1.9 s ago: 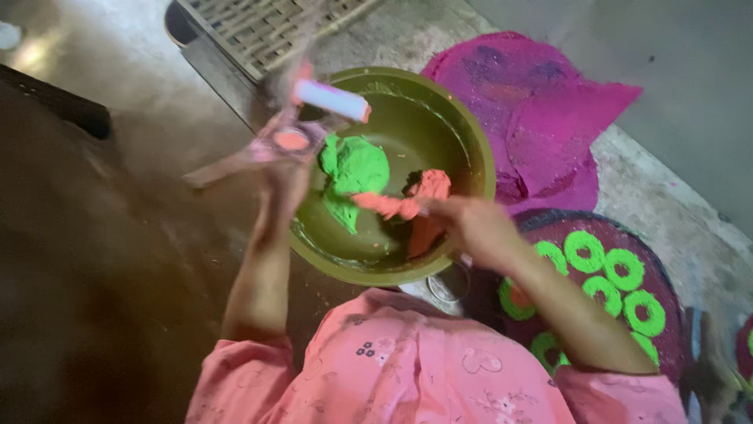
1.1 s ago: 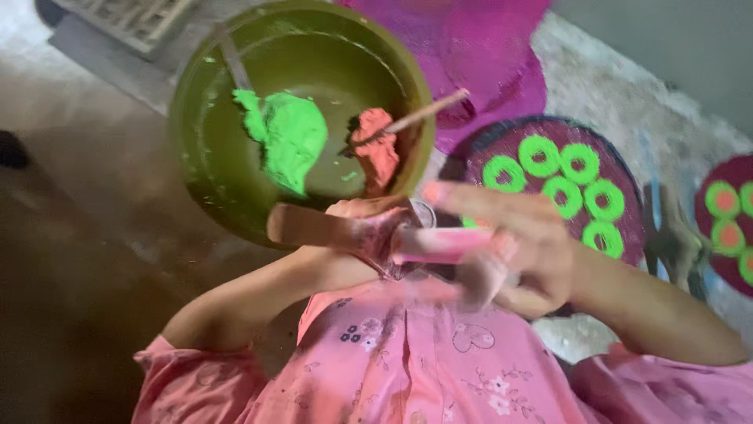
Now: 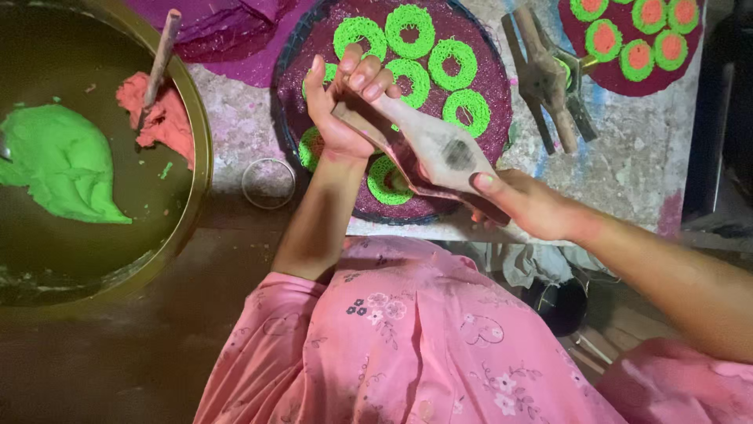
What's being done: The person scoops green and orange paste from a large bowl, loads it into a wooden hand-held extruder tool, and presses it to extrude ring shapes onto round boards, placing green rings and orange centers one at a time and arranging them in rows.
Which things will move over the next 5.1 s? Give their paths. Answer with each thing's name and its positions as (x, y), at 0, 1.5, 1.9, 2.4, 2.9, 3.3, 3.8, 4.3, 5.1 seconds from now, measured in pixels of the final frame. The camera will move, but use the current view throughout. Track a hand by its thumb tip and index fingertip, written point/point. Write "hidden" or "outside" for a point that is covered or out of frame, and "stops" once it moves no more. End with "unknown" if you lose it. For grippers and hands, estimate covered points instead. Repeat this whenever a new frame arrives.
wooden extruder with orange paste: (433, 159) (482, 126) (512, 92) (487, 76) (431, 57) (417, 34) (376, 14) (365, 40) (338, 41)
left hand: (315, 58)/(343, 76) outside/(436, 10) outside/(452, 1) outside outside outside outside outside outside
right hand: (482, 177)/(476, 215) (523, 157)/(493, 180) (549, 126)/(536, 158) (521, 102)/(500, 137) (462, 78)/(460, 111) (459, 56)/(448, 85) (418, 36)/(429, 65) (414, 56)/(415, 102) (393, 59)/(375, 84)

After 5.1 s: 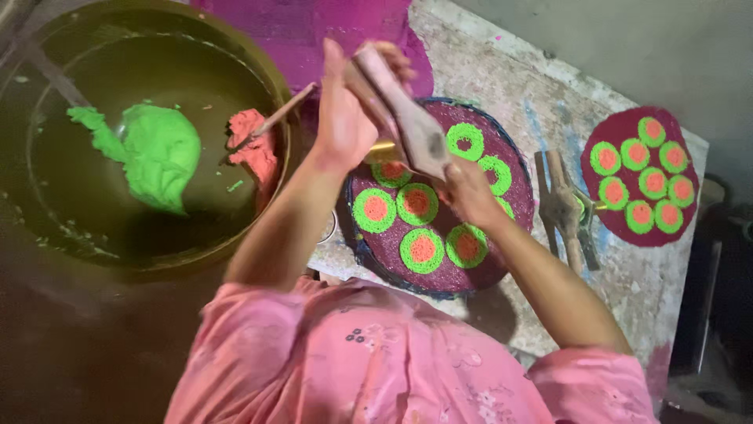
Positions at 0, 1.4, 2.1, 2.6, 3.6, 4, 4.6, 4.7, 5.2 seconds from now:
wooden extruder with orange paste: (409, 132) (156, 190) (139, 227) (147, 206) (188, 178) (152, 178) (121, 149) (125, 145) (112, 127)
spatula stick for orange paste: (273, 120) (273, 120) (310, 154) (326, 184) (168, 180) (176, 164) (111, 121) (166, 160) (197, 181)
left hand: (321, 38)/(373, 56) (185, 215)/(185, 200) (136, 211)/(145, 180) (180, 191)/(148, 180) (210, 191)/(199, 161) (187, 188)/(179, 166) (147, 148)/(109, 128) (149, 143)/(104, 119) (140, 136)/(112, 111)
right hand: (446, 156)/(423, 169) (264, 100)/(226, 57) (334, 161)/(331, 154) (339, 185)/(334, 183) (231, 176)/(221, 163) (266, 168)/(229, 138) (237, 161)/(145, 113) (245, 185)/(175, 142) (247, 174)/(205, 145)

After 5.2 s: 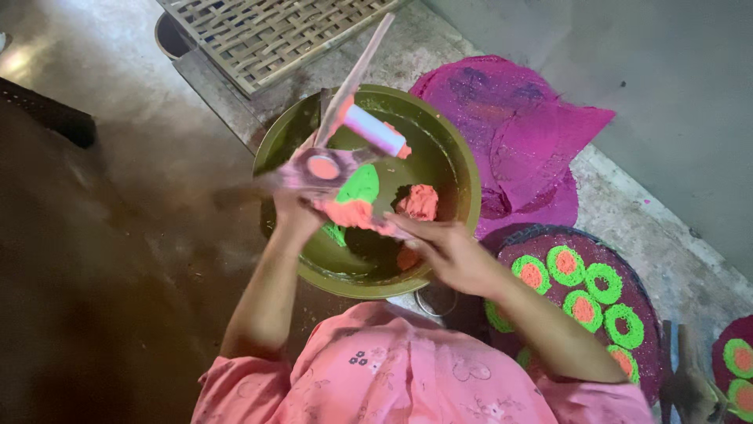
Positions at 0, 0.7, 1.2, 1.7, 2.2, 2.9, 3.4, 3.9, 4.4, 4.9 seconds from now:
wooden extruder with orange paste: (326, 159) (332, 176) (324, 200) (419, 303) (528, 341) outside outside (584, 360) (571, 325) (547, 301)
spatula stick for orange paste: (382, 225) (434, 178) (446, 190) stops
round dark-rimmed tray: (574, 318) (574, 318) (574, 318) (574, 318) (574, 318) (503, 295) (532, 297) (555, 322) stops
round maroon mesh sheet: (576, 316) (576, 316) (576, 316) (576, 316) (576, 316) (509, 297) (538, 298) (560, 320) stops
left hand: (341, 172)/(330, 148) (330, 208)/(340, 187) (336, 235)/(346, 230) (410, 323)/(414, 293) (494, 368)/(513, 340) (587, 255)/(600, 255) (479, 225)/(477, 211) (457, 311)/(436, 260) (520, 213)/(540, 224) (508, 201)/(515, 212)
right hand: (415, 234)/(397, 201) (451, 201)/(438, 173) (431, 202)/(425, 158) (461, 355)/(452, 343) (530, 417)/(504, 342) outside outside outside/(550, 378) (600, 368)/(546, 377) (565, 342)/(539, 371)

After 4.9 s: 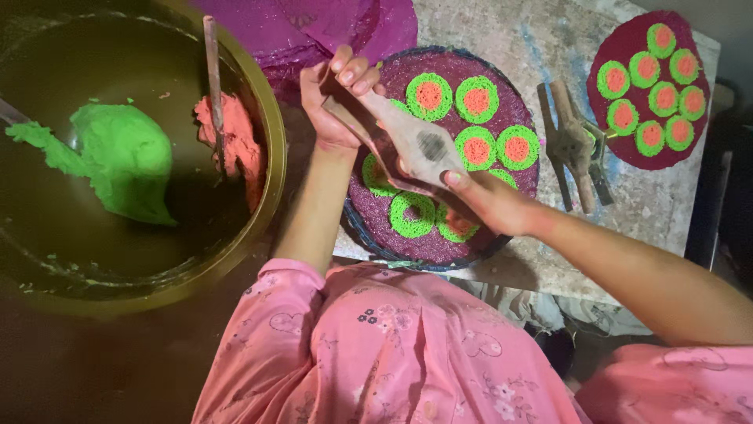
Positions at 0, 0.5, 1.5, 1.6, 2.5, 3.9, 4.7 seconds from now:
wooden extruder with orange paste: (415, 148) (452, 188) (576, 241) (615, 250) (563, 262) stops
round maroon mesh sheet: (440, 157) (440, 157) (440, 157) (440, 157) (440, 157) (430, 153) (643, 185)
left hand: (320, 56)/(334, 65) (351, 112)/(369, 111) (349, 137)/(373, 127) (340, 153)/(347, 138) (330, 120)/(321, 100) (346, 70)/(336, 63) (630, 106)/(625, 97)
right hand: (454, 172)/(450, 206) (503, 205)/(464, 229) (592, 298)/(528, 243) (598, 286)/(576, 249) (504, 184)/(517, 175) (511, 143)/(514, 145) (723, 198)/(728, 202)

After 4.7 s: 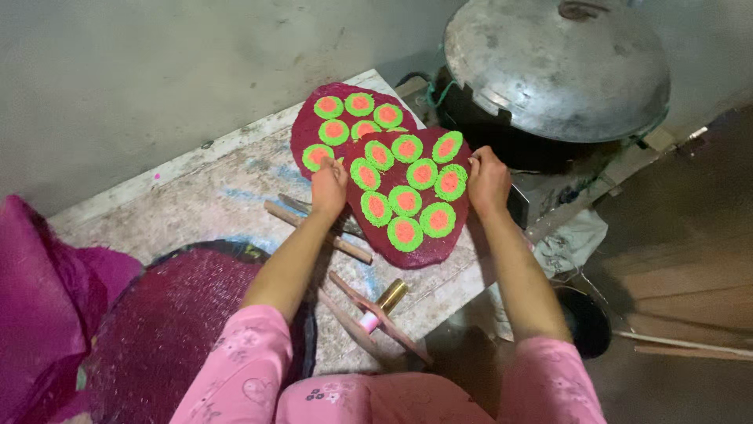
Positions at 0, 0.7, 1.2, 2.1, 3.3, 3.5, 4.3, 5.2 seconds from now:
wooden extruder with green paste: (332, 236) (332, 236) (325, 255) (311, 251) (148, 407) (141, 419) (157, 410) (335, 261)
round maroon mesh sheet: (408, 192) (413, 189) (408, 190) (349, 226) stops
thin ring mold: (223, 384) (223, 384) (223, 384) (223, 384) (223, 384) (223, 384) (223, 384) (166, 354)
left hand: (348, 157)/(341, 155) (358, 161)/(348, 161) (362, 144)/(342, 137) outside (59, 406)/(90, 394) (55, 422)/(90, 406) (63, 413)/(101, 400) (218, 357)/(143, 314)
right hand: (468, 147)/(474, 146) (342, 262)/(350, 214) (351, 280)/(355, 239) (370, 288)/(340, 267) (250, 333)/(311, 340) (234, 355)/(296, 353) (250, 344)/(300, 336) (387, 271)/(373, 296)

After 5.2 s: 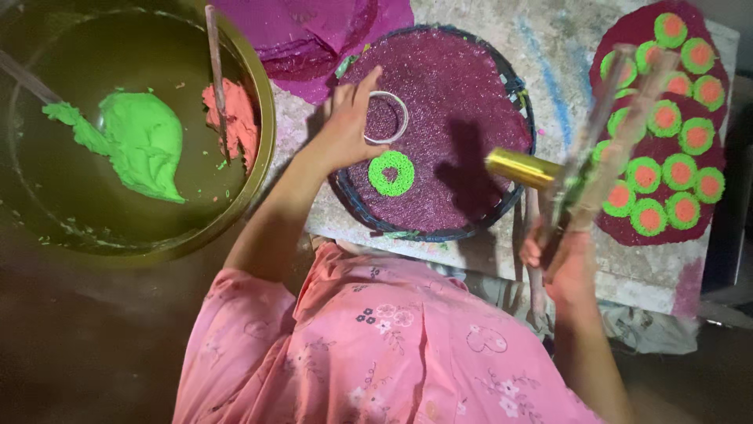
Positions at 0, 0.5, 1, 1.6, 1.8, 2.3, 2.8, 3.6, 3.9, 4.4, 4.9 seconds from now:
wooden extruder with green paste: (588, 177) (372, 271) (235, 256) (75, 171) (85, 184) (105, 196) (111, 198) (87, 180) (83, 176) (77, 177) (107, 162)
spatula stick for green paste: (33, 86) (33, 86) (33, 86) (33, 86) (33, 86) (33, 86) (33, 86) (80, 88) (163, 134) (228, 150) (216, 108)
thin ring mold: (382, 117) (367, 109) stops
left hand: (390, 153)/(380, 67) (358, 281)/(377, 251) (206, 274)/(203, 255) (125, 179)/(85, 159) (123, 177)/(79, 165) (143, 185)/(98, 170) (146, 185)/(106, 179) (128, 170)/(80, 162) (125, 167)/(71, 160) (113, 164)/(63, 155) (115, 156)/(49, 135)
right hand: (584, 220)/(535, 224) (420, 269)/(396, 195) (336, 244)/(336, 226) (141, 80)/(104, 70) (154, 157)/(133, 147) (175, 203)/(126, 175) (139, 115)/(128, 55) (129, 88)/(130, 83) (212, 121)/(196, 119) (272, 140)/(243, 142) (270, 87)/(283, 89)

